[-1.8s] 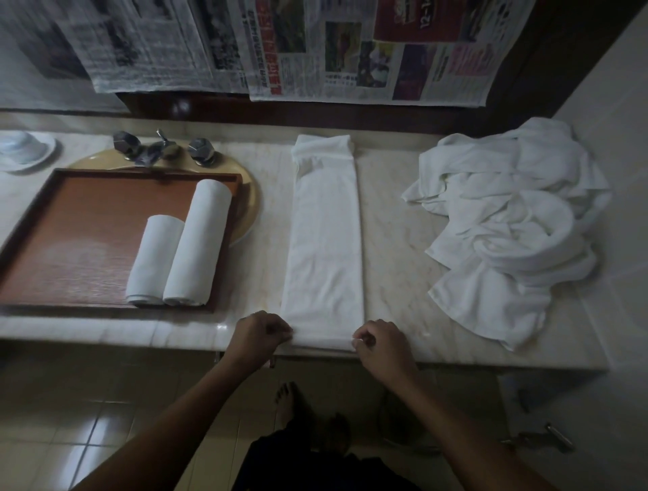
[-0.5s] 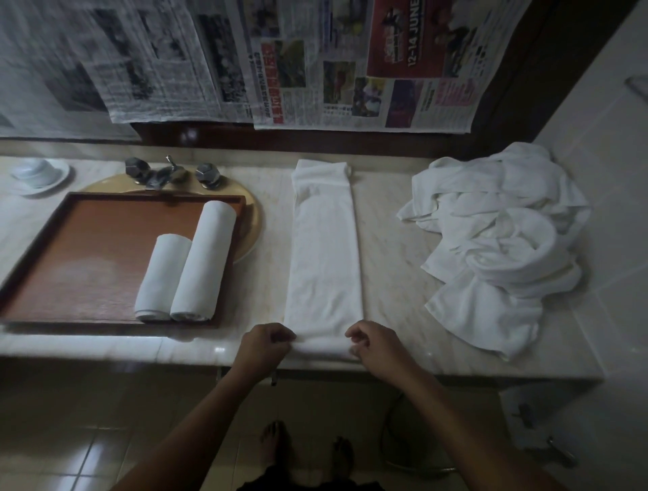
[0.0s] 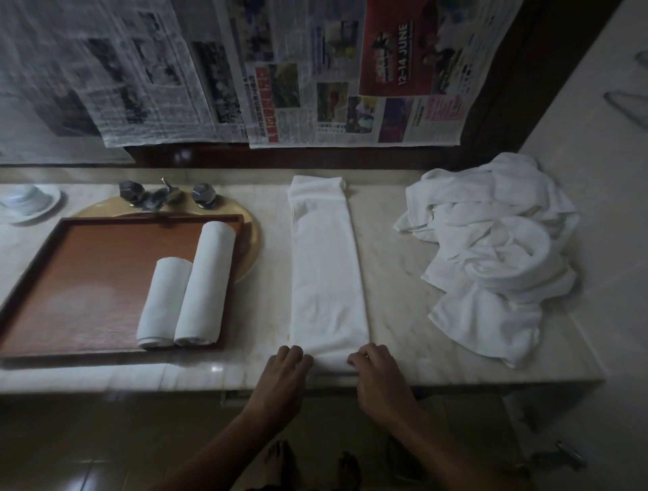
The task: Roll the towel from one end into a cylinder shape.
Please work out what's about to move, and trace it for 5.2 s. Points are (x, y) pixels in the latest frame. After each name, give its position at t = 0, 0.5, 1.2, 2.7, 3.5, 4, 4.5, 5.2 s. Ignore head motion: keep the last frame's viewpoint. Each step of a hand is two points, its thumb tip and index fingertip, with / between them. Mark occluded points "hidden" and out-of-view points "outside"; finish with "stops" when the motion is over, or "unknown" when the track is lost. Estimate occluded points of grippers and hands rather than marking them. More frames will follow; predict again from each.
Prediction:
white hand towel: (326, 278) (326, 278) (326, 276) (328, 274) (330, 289) (327, 283) (330, 306) (329, 296)
left hand: (293, 388)/(309, 372) (295, 368)/(299, 358) (303, 399)/(322, 353) (302, 379)/(315, 332) (307, 357)/(308, 356) (316, 388)/(325, 342) (311, 391)/(312, 367) (340, 372)/(331, 334)
right hand: (363, 382)/(350, 366) (369, 364)/(357, 350) (351, 369)/(341, 355) (360, 370)/(342, 336) (358, 360)/(355, 349) (360, 373)/(342, 335) (355, 386)/(351, 361) (346, 325)/(348, 312)

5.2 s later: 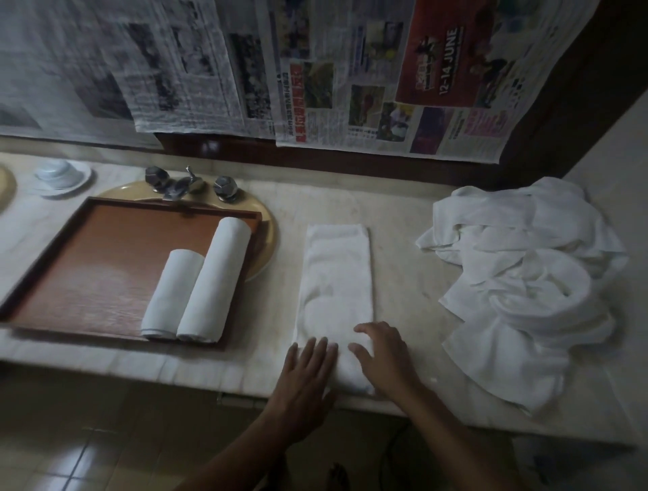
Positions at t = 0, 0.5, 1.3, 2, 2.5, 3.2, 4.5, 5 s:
white hand towel: (335, 309) (332, 312) (331, 299) (334, 308) (332, 311) (330, 296) (325, 313) (326, 309)
left hand: (338, 390)/(333, 348) (337, 385)/(334, 347) (336, 371)/(332, 340) (309, 383)/(319, 340) (307, 387)/(305, 355) (307, 327)/(299, 332) (302, 354)/(301, 329) (304, 333)/(301, 325)
right hand: (350, 342)/(353, 328) (302, 267)/(309, 245) (346, 229)/(357, 217) (369, 392)/(358, 356) (347, 387)/(350, 355) (346, 356)/(342, 334) (338, 356)/(343, 338) (322, 367)/(322, 336)

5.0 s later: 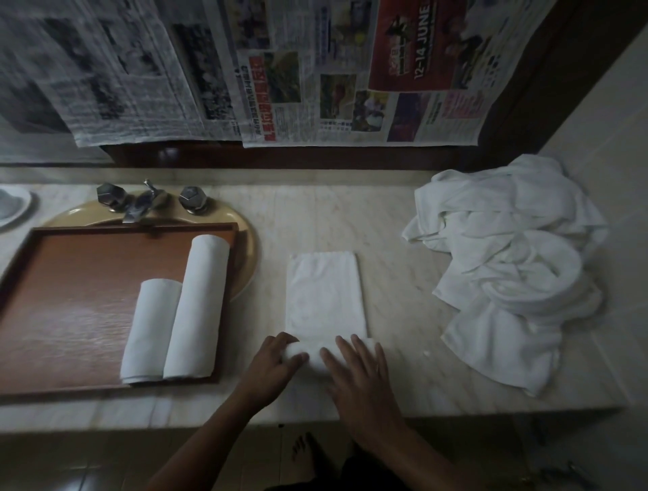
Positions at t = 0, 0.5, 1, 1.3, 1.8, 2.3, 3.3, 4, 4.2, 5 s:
white hand towel: (325, 322) (323, 310) (322, 353) (321, 346) (318, 332) (319, 361) (314, 336) (326, 356) (324, 354) (289, 333)
left hand: (306, 352)/(301, 343) (305, 362)/(311, 316) (306, 396)/(303, 358) (305, 379)/(300, 343) (315, 366)/(309, 322) (307, 371)/(296, 361) (313, 359)/(301, 327) (308, 356)/(299, 344) (308, 350)/(296, 341) (270, 325)/(255, 316)
right hand: (329, 385)/(325, 352) (345, 360)/(327, 314) (335, 394)/(338, 356) (336, 383)/(337, 348) (341, 378)/(326, 327) (333, 390)/(326, 345) (329, 361)/(316, 322) (341, 359)/(351, 329) (336, 376)/(332, 326) (302, 350)/(304, 291)

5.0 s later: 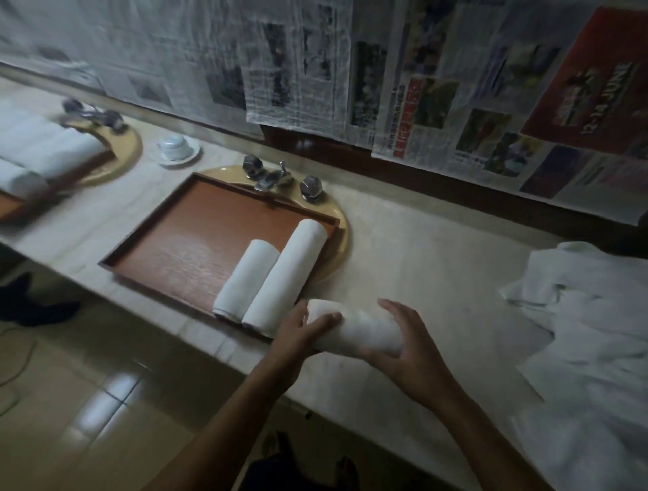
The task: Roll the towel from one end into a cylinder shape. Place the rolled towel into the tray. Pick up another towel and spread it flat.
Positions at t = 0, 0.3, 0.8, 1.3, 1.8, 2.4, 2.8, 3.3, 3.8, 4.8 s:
white hand towel: (354, 329) (295, 293) (198, 246) (214, 275) (212, 269) stops
white hand towel: outside outside outside outside outside outside outside outside outside (462, 399)
left hand: (341, 315)/(328, 302) (265, 290)/(261, 275) (168, 261)/(178, 258) (187, 268)/(205, 245) (209, 273)/(216, 242) (202, 261)/(210, 245) (228, 251)/(237, 238) (370, 290)/(381, 289) (501, 344)/(522, 352) (451, 326)/(464, 338)
right hand: (360, 349)/(379, 299) (314, 299)/(316, 281) (192, 211)/(226, 212) (201, 228)/(240, 232) (257, 284)/(295, 265) (267, 284)/(298, 273) (306, 311)/(319, 300) (456, 368)/(468, 355) outside (503, 411)/(508, 376)

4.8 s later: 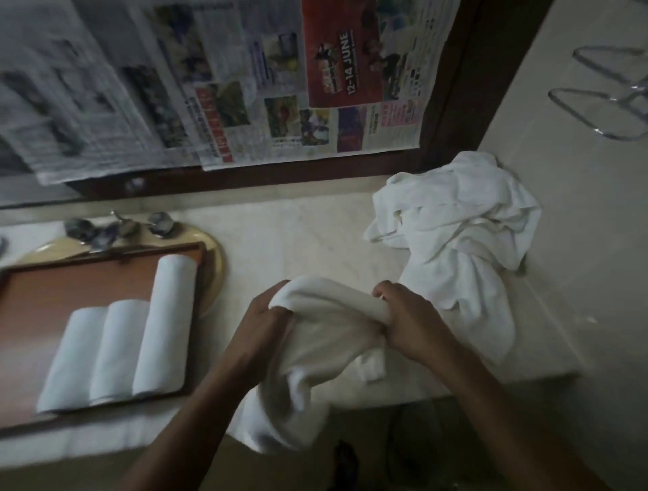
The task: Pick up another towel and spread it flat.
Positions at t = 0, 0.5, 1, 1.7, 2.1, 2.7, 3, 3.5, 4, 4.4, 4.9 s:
white hand towel: (314, 344) (251, 428) outside outside outside (235, 486) (243, 480) (261, 490) (215, 467) (243, 484) (319, 456)
left hand: (301, 291)/(314, 294) (212, 407)/(212, 395) (233, 421)/(223, 419) (241, 485)/(234, 422) (240, 479)/(227, 412) (180, 452)/(177, 455) (148, 423)/(141, 433) (226, 447)/(212, 417) (186, 434)/(192, 437) (153, 458)/(165, 474) (200, 467)/(207, 471)
right hand: (385, 330)/(375, 303) (342, 362)/(337, 368) outside/(238, 419) (226, 408)/(233, 420) (245, 391)/(239, 396) (288, 455)/(295, 467) (324, 422)/(317, 434) (238, 413)/(197, 412) (244, 428)/(255, 433) (289, 476)/(304, 484) (390, 439)/(385, 446)

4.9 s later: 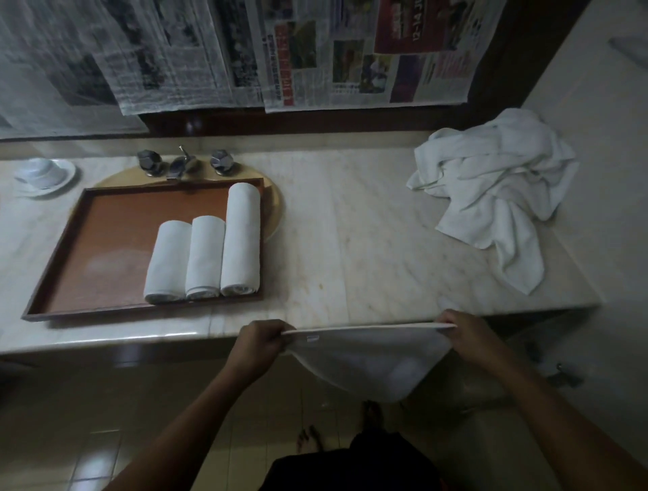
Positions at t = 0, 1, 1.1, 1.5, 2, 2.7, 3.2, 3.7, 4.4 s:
white hand towel: (370, 356) (362, 239) (358, 234) (352, 253) stops
left hand: (288, 338)/(295, 341) (299, 119)/(295, 120) (298, 121)/(295, 123) (337, 168)/(329, 157) (345, 180)/(338, 163) (324, 224)/(317, 207) (328, 274)/(321, 253) (343, 295)/(335, 271) (373, 261)/(366, 245)
right hand: (440, 336)/(439, 337) (419, 114)/(421, 119) (409, 118)/(411, 120) (360, 170)/(362, 158) (369, 175)/(371, 161) (395, 216)/(394, 202) (401, 265)/(402, 246) (392, 286)/(394, 264) (409, 235)/(406, 225)

